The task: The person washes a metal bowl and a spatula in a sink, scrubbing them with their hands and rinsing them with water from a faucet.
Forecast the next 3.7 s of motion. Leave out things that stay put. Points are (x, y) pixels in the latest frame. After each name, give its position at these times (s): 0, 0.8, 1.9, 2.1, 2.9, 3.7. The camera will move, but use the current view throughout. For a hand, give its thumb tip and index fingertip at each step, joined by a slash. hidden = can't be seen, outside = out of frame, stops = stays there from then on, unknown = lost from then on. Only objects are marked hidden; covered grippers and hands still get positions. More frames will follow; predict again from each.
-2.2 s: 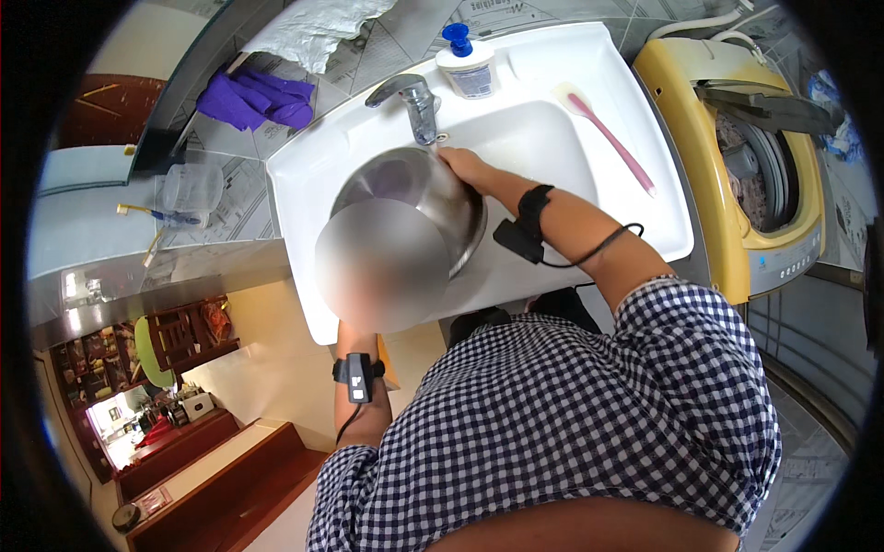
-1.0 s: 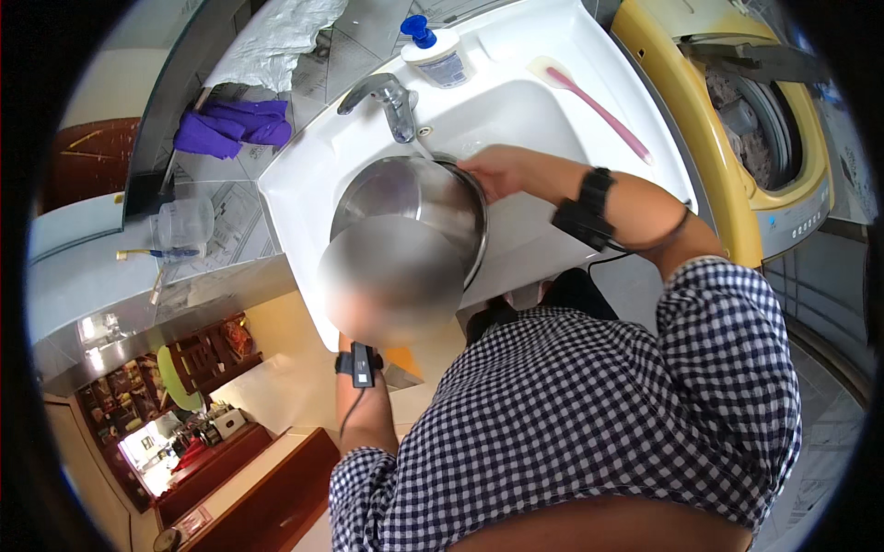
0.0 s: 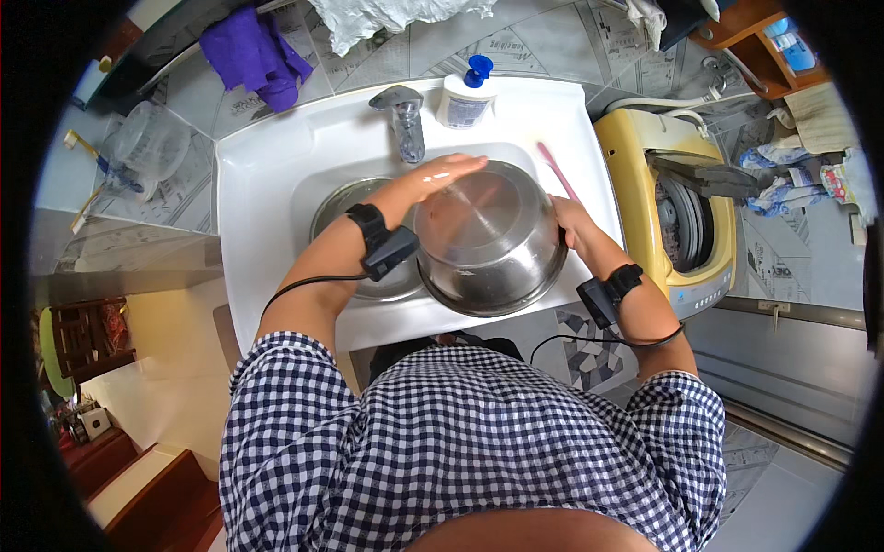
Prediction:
deep shiny steel bowl: (490, 237) (547, 223) (523, 210) (530, 212) (559, 218) (470, 205)
left hand: (483, 168)/(477, 163) (403, 193)/(423, 206) (513, 196)/(510, 174) (498, 186)/(495, 167) (458, 168)/(476, 191) (401, 186)/(411, 186)
right hand: (546, 193)/(535, 202) (621, 191)/(606, 190) (581, 221)/(567, 219) (590, 227)/(574, 222) (630, 188)/(613, 195) (516, 250)/(520, 232)

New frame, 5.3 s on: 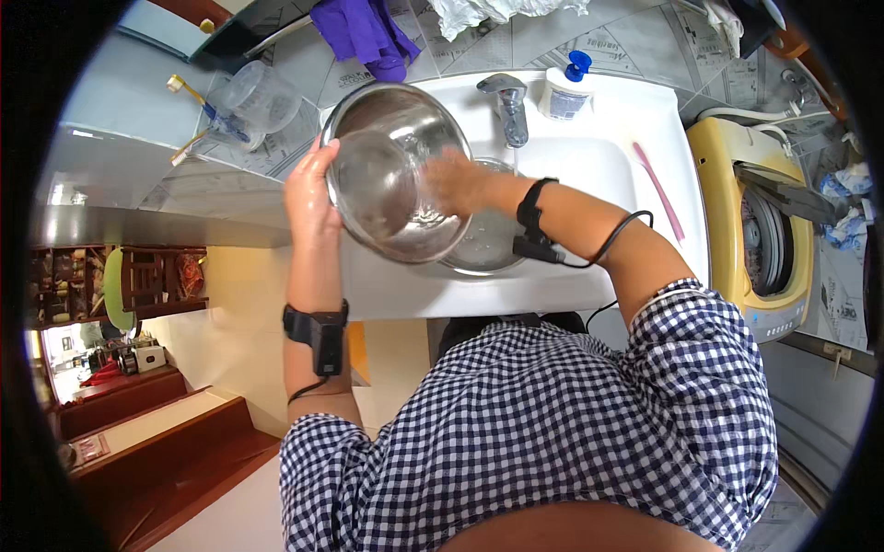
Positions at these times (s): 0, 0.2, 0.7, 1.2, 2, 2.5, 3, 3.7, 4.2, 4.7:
deep shiny steel bowl: (398, 172) (397, 155) (398, 151) (490, 135) (492, 219) (471, 173) (371, 215) (346, 279) (355, 301) (380, 282)
pink-handled spatula brush: (656, 185) (656, 185) (656, 185) (656, 185) (656, 185) (656, 185) (634, 182) (531, 176) (540, 180) (560, 181)
left hand: (338, 145)/(343, 139) (362, 153)/(354, 153) (309, 185)/(320, 174) (541, 215)/(550, 187) (474, 230)/(437, 188) (436, 86)/(429, 117) (269, 189)/(280, 187) (272, 279)/(246, 270) (283, 312)/(246, 293) (314, 292)/(276, 269)
right hand: (437, 213)/(421, 196) (391, 230)/(384, 237) (477, 129)/(489, 122) (546, 111)/(558, 106) (550, 205)/(535, 211) (587, 176)/(541, 194) (631, 195)/(635, 188) (502, 162)/(520, 181) (509, 169)/(524, 184) (552, 177)/(550, 174)

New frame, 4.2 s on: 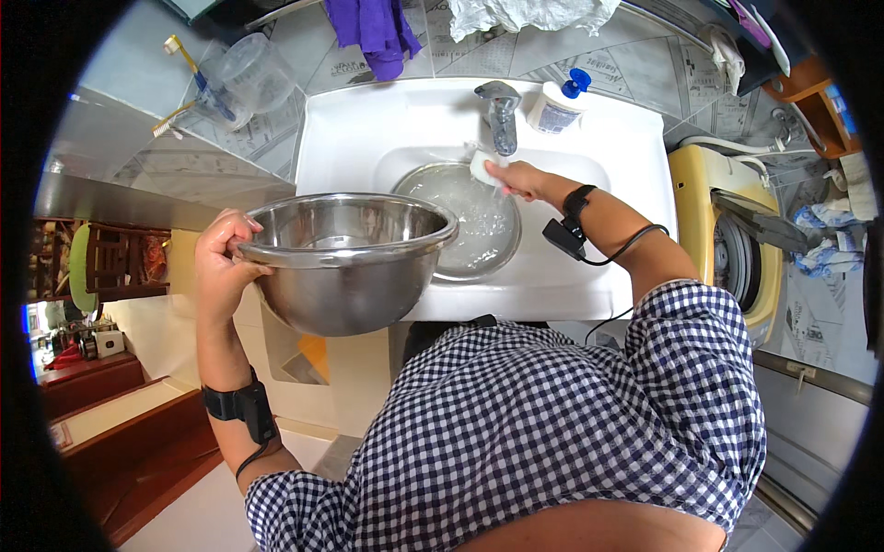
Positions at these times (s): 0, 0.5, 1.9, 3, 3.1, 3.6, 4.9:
deep shiny steel bowl: (347, 262) (364, 250) (622, 212) (637, 189) stops
shallow dull steel bowl: (467, 221) (467, 221) (467, 221) (459, 213) (456, 216) (443, 222) (461, 189)
pink-handled spatula brush: (514, 182) (534, 183) (653, 229) (635, 187) (638, 189) (648, 197) (648, 197)
left hand: (274, 268)/(240, 247) (306, 253)/(271, 229) (581, 247)/(581, 222) (417, 228)/(407, 227) (423, 238)/(407, 228) (404, 241)/(405, 229) (417, 221)/(398, 171)
right hand: (486, 173)/(497, 189) (525, 181)/(523, 179) (640, 217)/(630, 198) (651, 217)/(656, 190) (654, 208)/(661, 178) (583, 217)/(587, 188) (464, 257)/(449, 241)

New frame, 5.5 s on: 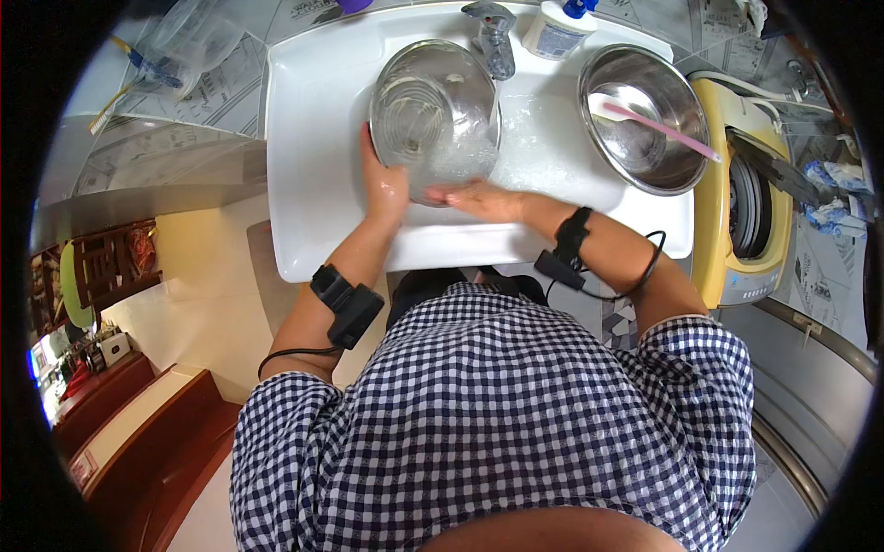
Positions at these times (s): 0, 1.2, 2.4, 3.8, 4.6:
shallow dull steel bowl: (434, 123) (443, 173) (425, 145) (310, 118) (274, 142)
left hand: (401, 160)/(370, 126) (378, 130)/(390, 146) (397, 176)/(366, 127) (269, 167)/(247, 114) (250, 169)/(241, 122)
right hand: (453, 198)/(435, 188) (486, 140)/(489, 131) (467, 188)/(452, 169) (429, 107)/(440, 71) (512, 136)/(508, 118)

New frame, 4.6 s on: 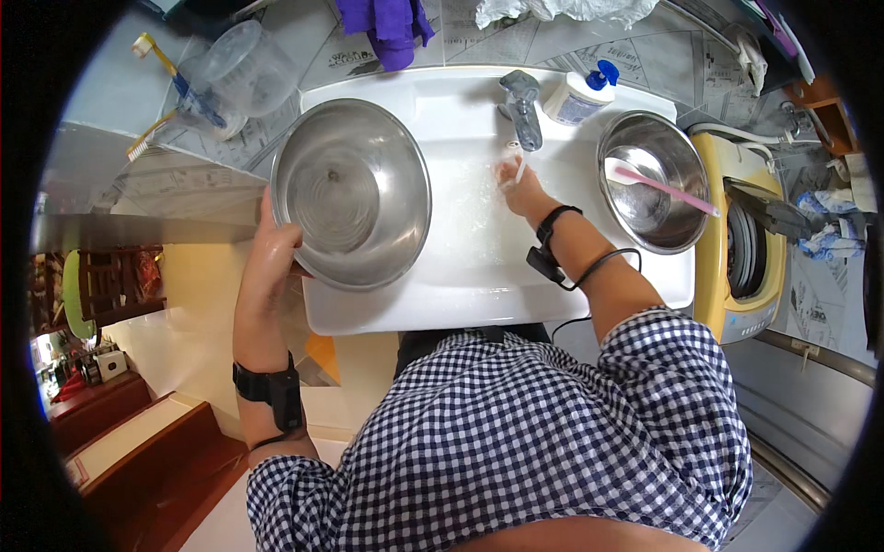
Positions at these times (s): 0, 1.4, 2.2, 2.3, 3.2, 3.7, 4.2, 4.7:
shallow dull steel bowl: (351, 193) (469, 167) (451, 181) (460, 188) (471, 226) (453, 183) (448, 183) (447, 216)
left hand: (311, 210)/(299, 156) (442, 218)/(410, 170) (453, 254)/(409, 225) (456, 258)/(412, 226) (416, 244)/(432, 241) (446, 233)/(406, 209) (427, 239)/(388, 201) (429, 255)/(391, 216)
right hand: (540, 190)/(538, 172) (501, 209)/(528, 192) (497, 206)/(510, 195) (497, 212)/(515, 200) (518, 205)/(531, 200) (515, 196)/(514, 210) (483, 256)/(471, 247) (489, 271)/(482, 270)

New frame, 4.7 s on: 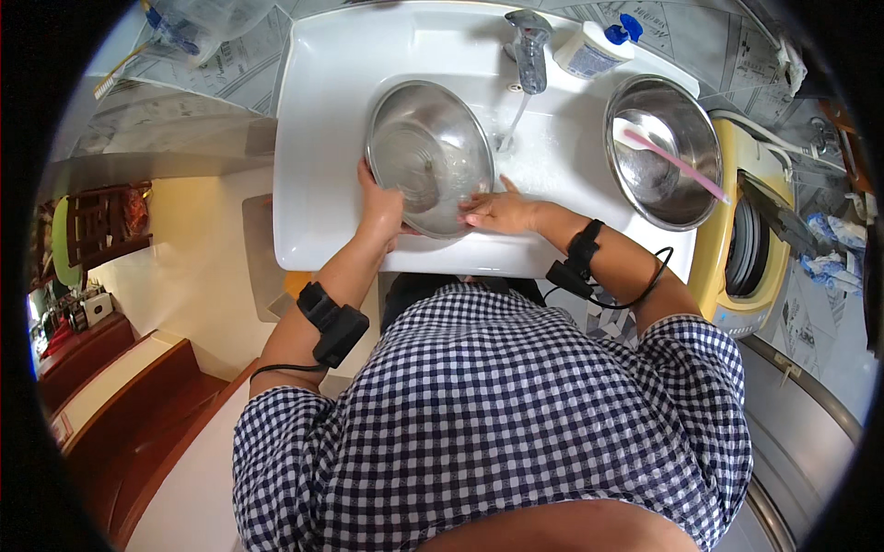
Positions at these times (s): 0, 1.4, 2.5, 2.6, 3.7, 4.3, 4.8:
shallow dull steel bowl: (430, 157) (450, 144) (456, 160) (457, 161) (487, 150) (481, 160) (494, 166)
left hand: (407, 195)/(370, 154) (419, 189)/(388, 136) (419, 176)/(392, 129) (420, 174)/(392, 129) (514, 191)/(505, 149) (523, 193)/(527, 161) (513, 181)/(509, 145)
right hand: (471, 218)/(464, 218) (485, 172)/(494, 172) (502, 160)/(506, 163) (501, 162)/(503, 165) (545, 187)/(544, 166) (541, 194)/(538, 177) (552, 195)/(550, 179)

